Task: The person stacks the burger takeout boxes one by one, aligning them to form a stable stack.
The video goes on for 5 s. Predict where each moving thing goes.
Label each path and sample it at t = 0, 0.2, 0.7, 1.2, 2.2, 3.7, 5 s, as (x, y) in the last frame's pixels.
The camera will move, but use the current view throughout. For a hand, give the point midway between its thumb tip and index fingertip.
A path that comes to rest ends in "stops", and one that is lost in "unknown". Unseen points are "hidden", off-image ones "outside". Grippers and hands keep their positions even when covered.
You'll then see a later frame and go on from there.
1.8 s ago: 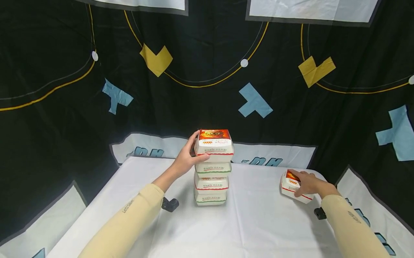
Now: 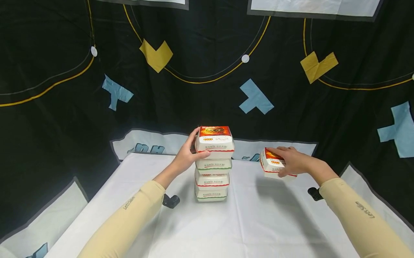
white burger box with red-orange lid: (277, 163) (276, 161) (275, 156) (272, 151) (264, 135) (237, 117) (217, 120)
right hand: (266, 162) (265, 160) (265, 156) (262, 151) (254, 134) (228, 115) (207, 118)

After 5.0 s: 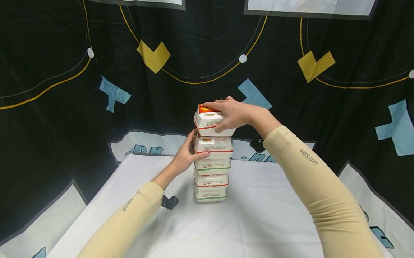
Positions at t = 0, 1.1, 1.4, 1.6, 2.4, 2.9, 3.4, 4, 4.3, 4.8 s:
right hand: (205, 119) (204, 122) (205, 122) (205, 122) (207, 123) (206, 125) (209, 126) (214, 127) stops

